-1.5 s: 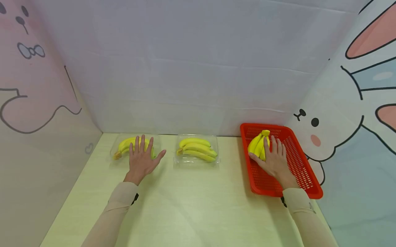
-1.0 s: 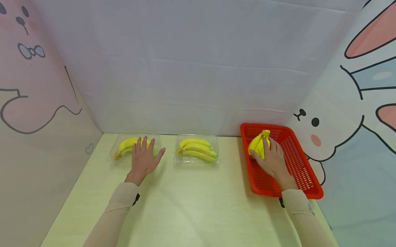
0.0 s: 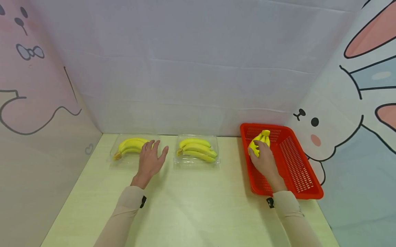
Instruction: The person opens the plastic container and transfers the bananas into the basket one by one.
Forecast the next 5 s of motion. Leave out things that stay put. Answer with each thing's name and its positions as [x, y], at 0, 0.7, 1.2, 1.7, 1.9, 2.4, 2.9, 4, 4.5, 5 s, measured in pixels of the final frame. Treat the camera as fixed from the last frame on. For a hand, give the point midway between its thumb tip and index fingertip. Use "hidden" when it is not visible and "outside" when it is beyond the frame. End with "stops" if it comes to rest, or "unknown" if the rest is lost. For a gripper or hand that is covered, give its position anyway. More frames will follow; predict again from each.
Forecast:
left hand: [162, 145] [166, 145] [168, 147] [168, 148] [168, 150] [169, 154] [171, 156] [175, 159] [175, 161] [176, 163]
right hand: [250, 146] [242, 146] [237, 148] [231, 150] [229, 150] [225, 154] [222, 157] [218, 161] stops

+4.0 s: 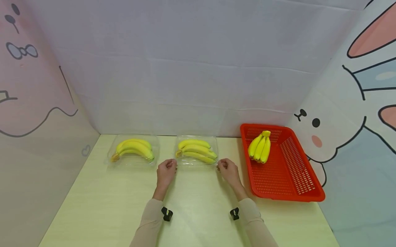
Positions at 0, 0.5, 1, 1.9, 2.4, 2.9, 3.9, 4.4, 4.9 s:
clear plastic clamshell container: [196, 151] [196, 152] [196, 152] [197, 156] [197, 159] [197, 162] [199, 170] [199, 173] [200, 176]
bunch of yellow bananas: [197, 150] [197, 150] [197, 151] [197, 155] [198, 158] [198, 161] [199, 168] [200, 171] [201, 174]
left hand: [174, 160] [174, 162] [175, 164] [174, 169] [174, 172] [174, 176] [174, 184] [174, 188] [175, 192]
right hand: [217, 163] [216, 164] [216, 165] [217, 170] [218, 174] [219, 177] [221, 186] [222, 190] [223, 193]

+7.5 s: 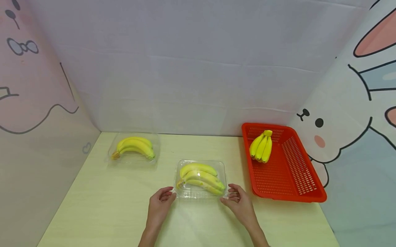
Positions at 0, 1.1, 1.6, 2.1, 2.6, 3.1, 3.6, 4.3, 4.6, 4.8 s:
left hand: [174, 191] [173, 193] [173, 193] [173, 194] [173, 193] [173, 192] [170, 186] [170, 177] [171, 173] [172, 171]
right hand: [223, 192] [224, 195] [225, 195] [225, 196] [225, 197] [225, 195] [225, 192] [226, 191] [227, 188] [228, 185]

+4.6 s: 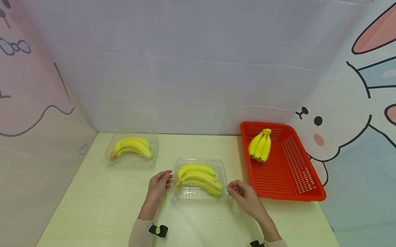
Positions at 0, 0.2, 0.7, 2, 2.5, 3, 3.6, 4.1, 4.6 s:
left hand: [169, 173] [170, 171] [172, 169] [174, 168] stops
right hand: [226, 189] [227, 185] [232, 173] [225, 149] [224, 141] [224, 137] [223, 134] [222, 137] [221, 139]

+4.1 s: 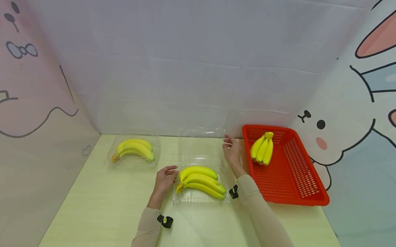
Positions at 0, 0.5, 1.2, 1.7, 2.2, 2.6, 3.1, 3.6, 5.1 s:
right hand: [224, 139] [223, 141] [222, 147] [221, 150] [220, 150] [218, 149] [212, 151] [206, 154] [187, 175]

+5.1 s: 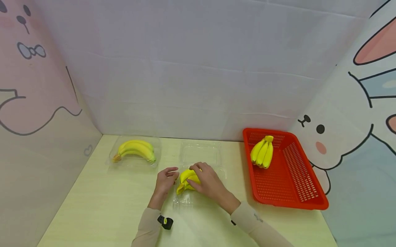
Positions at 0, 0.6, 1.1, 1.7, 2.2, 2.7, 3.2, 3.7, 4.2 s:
bunch of yellow bananas: [198, 181] [198, 181] [198, 181] [202, 182] [202, 180] [201, 178] [202, 181] [206, 182] [209, 178]
right hand: [187, 176] [182, 186] [179, 190] [176, 190] [180, 186] [186, 184] [194, 181] [202, 178] [210, 172]

